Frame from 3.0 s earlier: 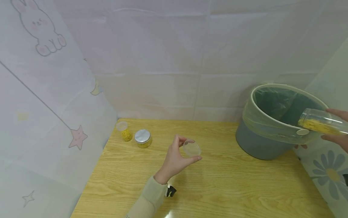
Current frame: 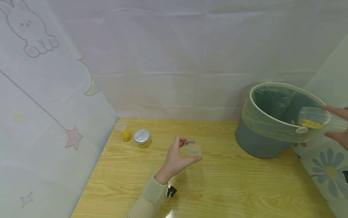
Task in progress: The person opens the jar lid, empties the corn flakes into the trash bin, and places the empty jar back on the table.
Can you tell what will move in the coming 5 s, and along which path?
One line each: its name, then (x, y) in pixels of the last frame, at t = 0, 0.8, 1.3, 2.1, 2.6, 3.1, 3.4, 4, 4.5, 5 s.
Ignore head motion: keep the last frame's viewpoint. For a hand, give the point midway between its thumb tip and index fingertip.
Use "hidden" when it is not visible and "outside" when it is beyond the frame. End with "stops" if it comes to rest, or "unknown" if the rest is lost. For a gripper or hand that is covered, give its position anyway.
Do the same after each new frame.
tall clear plastic jar: hidden (313, 118) hidden hidden (310, 106) (309, 110) (309, 106) (311, 107) (308, 113) (288, 125)

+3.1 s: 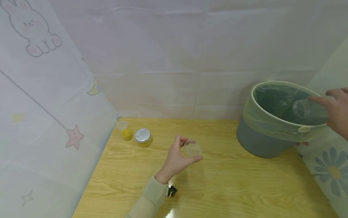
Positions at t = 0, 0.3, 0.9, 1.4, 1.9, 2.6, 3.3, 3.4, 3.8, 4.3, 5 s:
tall clear plastic jar: (311, 109) (311, 104) (313, 105) (310, 111) (290, 123) (247, 132) (232, 133) (230, 133) (225, 132) (222, 133) (221, 132)
clear plastic lid: (193, 149) (193, 148) (193, 148) (194, 148) (195, 147) (195, 145) (198, 134) (199, 133) (202, 140) stops
left hand: (199, 150) (199, 150) (199, 150) (199, 151) (199, 150) (200, 147) (203, 135) (204, 135) (205, 141) stops
right hand: (331, 103) (333, 99) (331, 102) (316, 112) (290, 127) (247, 133) (232, 134) (230, 134) (227, 135) stops

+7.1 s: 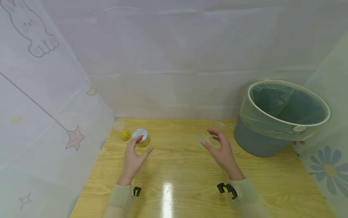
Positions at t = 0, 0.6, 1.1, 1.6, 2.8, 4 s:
short wide clear jar: (143, 142) (143, 142) (142, 140) (143, 135) (166, 130) (194, 154)
silver metal lid: (140, 134) (140, 134) (141, 134) (142, 130) (166, 125) (192, 147)
left hand: (151, 142) (145, 130) (144, 134) (147, 130) (174, 127) (201, 151)
right hand: (209, 137) (200, 144) (198, 147) (198, 148) (197, 147) (191, 154)

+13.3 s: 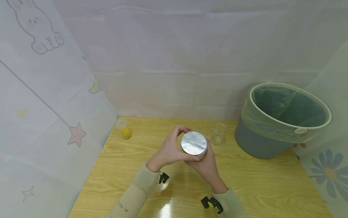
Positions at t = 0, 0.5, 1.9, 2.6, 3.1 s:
short wide clear jar: (196, 151) (198, 151) (199, 147) (213, 143) hidden
silver metal lid: (194, 143) (188, 138) (178, 133) (176, 131) hidden
left hand: (198, 145) (192, 141) (186, 131) (181, 130) unknown
right hand: (194, 149) (194, 148) (197, 147) (212, 142) unknown

